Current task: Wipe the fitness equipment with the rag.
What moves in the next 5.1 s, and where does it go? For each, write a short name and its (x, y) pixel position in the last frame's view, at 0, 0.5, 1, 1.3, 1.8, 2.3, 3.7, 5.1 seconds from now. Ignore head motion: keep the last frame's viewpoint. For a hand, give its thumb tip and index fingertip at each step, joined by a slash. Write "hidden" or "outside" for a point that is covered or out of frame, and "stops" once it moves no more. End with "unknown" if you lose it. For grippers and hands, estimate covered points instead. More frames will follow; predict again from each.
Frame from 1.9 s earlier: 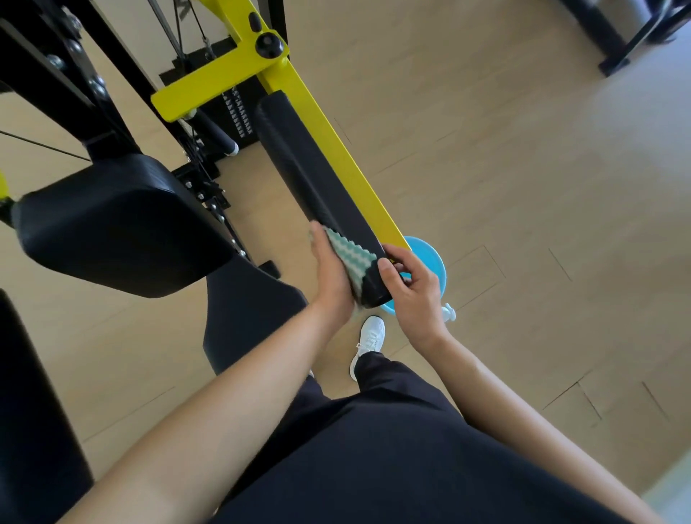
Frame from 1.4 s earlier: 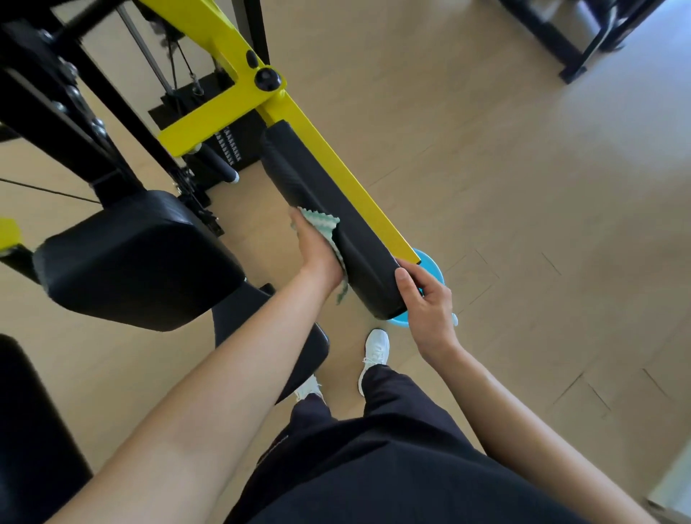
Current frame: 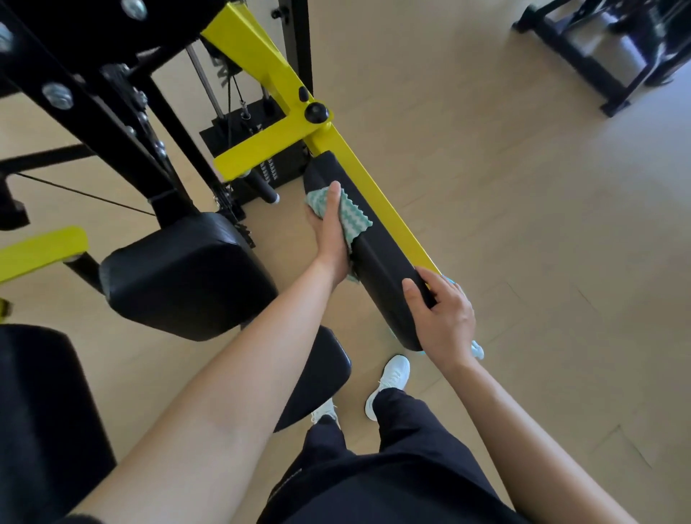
green and white zigzag rag: (345, 214) (415, 315) (423, 312) (410, 300) (420, 319) (427, 318) hidden (310, 396)
left hand: (343, 182)/(326, 195) (418, 275)/(395, 285) (432, 312)/(387, 274) (386, 309)/(390, 282) (403, 303)/(372, 263) (384, 300)/(375, 267) (380, 307)/(384, 290) (283, 400)/(286, 383)
right hand: (409, 279)/(413, 267) (455, 317)/(437, 304) (443, 353)/(461, 344) (395, 318)/(435, 287) (437, 308)/(417, 300) (416, 322)/(459, 306) unknown

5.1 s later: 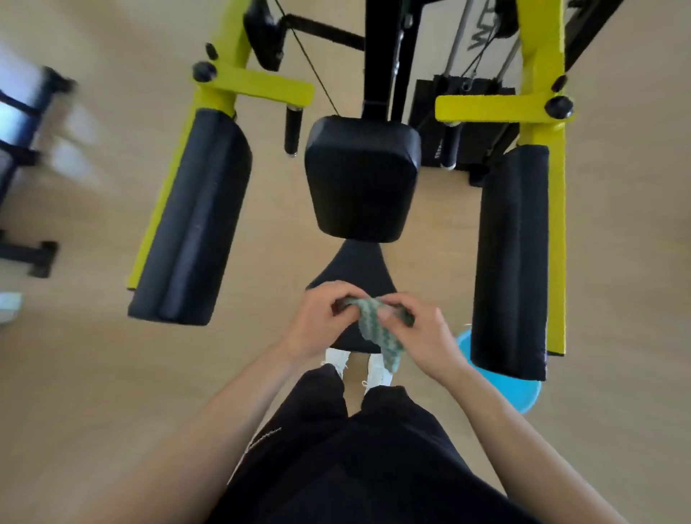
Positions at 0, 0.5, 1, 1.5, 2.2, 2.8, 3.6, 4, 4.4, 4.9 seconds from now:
green and white zigzag rag: (378, 324) (233, 318) (162, 286) (186, 233) (231, 157) (235, 147) (229, 189) (222, 134) (222, 203) (222, 147)
left hand: (357, 309)/(368, 300) (202, 304)/(199, 314) (121, 287)/(125, 275) (162, 247)/(172, 213) (222, 124)/(234, 109) (230, 127)/(242, 116) (194, 148)/(200, 127) (188, 157)/(200, 139) (183, 171)/(191, 150) (180, 191)/(184, 164)
right hand: (379, 315)/(377, 298) (241, 296)/(245, 304) (158, 288)/(191, 246) (176, 193)/(225, 176) (232, 113)/(219, 125) (235, 153)/(264, 145) (209, 178)/(229, 181) (211, 118)/(226, 116) (205, 202)/(232, 189) (208, 132)/(228, 121)

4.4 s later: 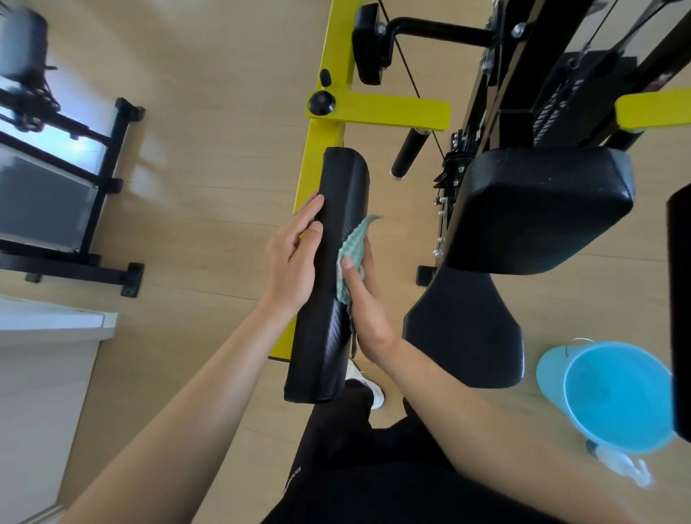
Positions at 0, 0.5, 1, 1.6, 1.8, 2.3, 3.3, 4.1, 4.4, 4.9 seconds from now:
green and white zigzag rag: (353, 254) (349, 190) (331, 321) (340, 356) (328, 380) (366, 274) (350, 287) (330, 360) (341, 349) (310, 379)
left hand: (318, 226)/(320, 199) (318, 250)/(317, 218) (312, 274)/(314, 243) (306, 326)/(307, 293) (306, 325)/(308, 292) (332, 287)/(328, 248) (312, 271)/(322, 243) (306, 363)/(307, 359) (349, 408)/(318, 372) (322, 412)/(347, 387)
right hand: (341, 257)/(357, 234) (339, 177)/(352, 158) (309, 325)/(350, 276) (343, 342)/(334, 331) (360, 337)/(327, 343) (348, 266)/(341, 264) (320, 304)/(350, 259) (317, 401)/(342, 335) (358, 367)/(354, 343) (323, 403)/(312, 382)

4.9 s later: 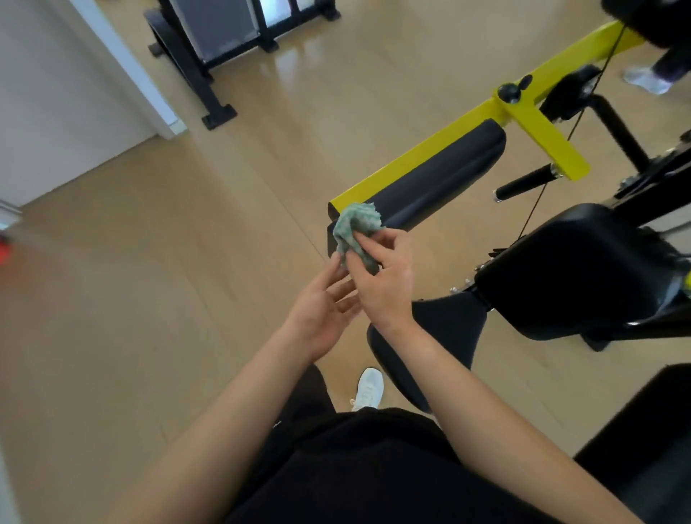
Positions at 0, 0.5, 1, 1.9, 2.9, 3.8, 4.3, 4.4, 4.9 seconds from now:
green and white zigzag rag: (356, 230) (347, 260) (352, 241) (355, 274) (415, 231) (453, 207) (427, 225) (425, 232) (443, 218)
left hand: (344, 255)/(365, 263) (324, 260)/(324, 256) (341, 235)/(331, 239) (340, 275)/(335, 268) (350, 234)/(335, 232) (357, 237)/(343, 215) (392, 225)/(402, 201) (391, 229)/(402, 202) (394, 231)/(402, 203)
right hand: (350, 251)/(353, 235) (350, 278)/(359, 267) (357, 244)/(373, 241) (364, 268)/(347, 266) (424, 220)/(418, 216) (428, 219)/(471, 183) (398, 237)/(444, 196) (407, 233)/(439, 206) (438, 195)/(460, 185)

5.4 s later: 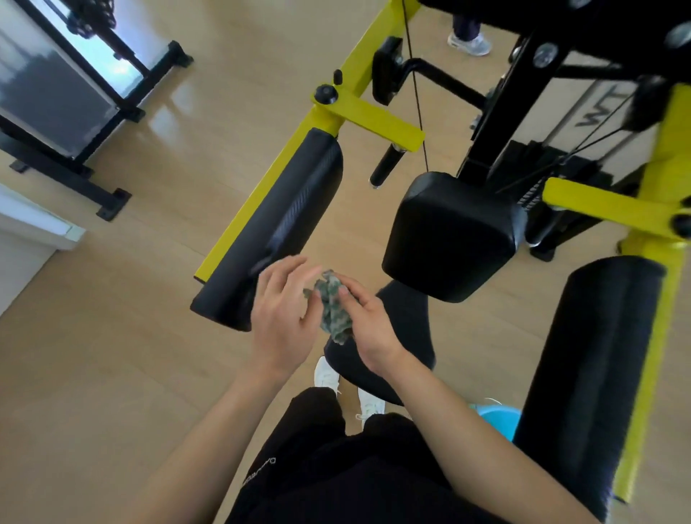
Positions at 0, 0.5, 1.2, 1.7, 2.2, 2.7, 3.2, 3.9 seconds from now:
green and white zigzag rag: (333, 306) (396, 299) (466, 218) (459, 234) (456, 215) (428, 192) (465, 260) (449, 264)
left hand: (313, 289)/(313, 265) (402, 283)/(398, 278) (444, 175)/(441, 175) (471, 200)/(476, 180) (456, 186)/(463, 170) (411, 217)/(414, 184) (429, 288)/(451, 250) (433, 248)/(430, 244)
right hand: (341, 290)/(327, 279) (398, 302)/(411, 278) (513, 188)/(517, 193) (486, 207)/(497, 181) (473, 206)/(492, 183) (425, 216)/(450, 179) (472, 269)/(523, 250) (487, 263)/(507, 271)

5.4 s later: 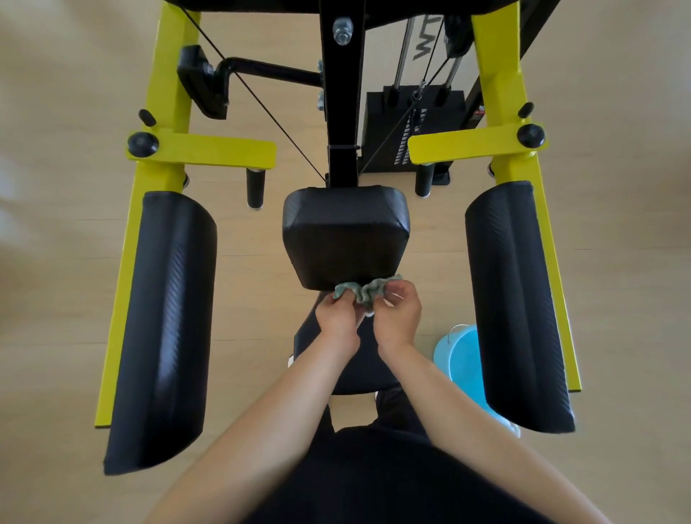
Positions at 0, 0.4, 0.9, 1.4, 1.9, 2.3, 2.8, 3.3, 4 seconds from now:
green and white zigzag rag: (365, 292) (381, 250) (388, 218) (369, 198) (374, 203) (402, 205) (399, 204) (422, 223) (404, 256)
left hand: (353, 294)/(352, 288) (355, 252)/(354, 256) (349, 209)/(343, 213) (356, 216)/(348, 206) (341, 223)/(351, 214) (384, 226)/(395, 196) (363, 211)/(377, 191) (373, 220)/(373, 198) (373, 219)/(375, 196)
right hand: (379, 298)/(384, 283) (413, 252)/(419, 223) (413, 225)/(410, 201) (369, 199)/(364, 173) (369, 183)/(365, 172) (402, 210)/(404, 182) (380, 209)/(381, 185) (384, 232)/(404, 199) (352, 267)/(406, 233)

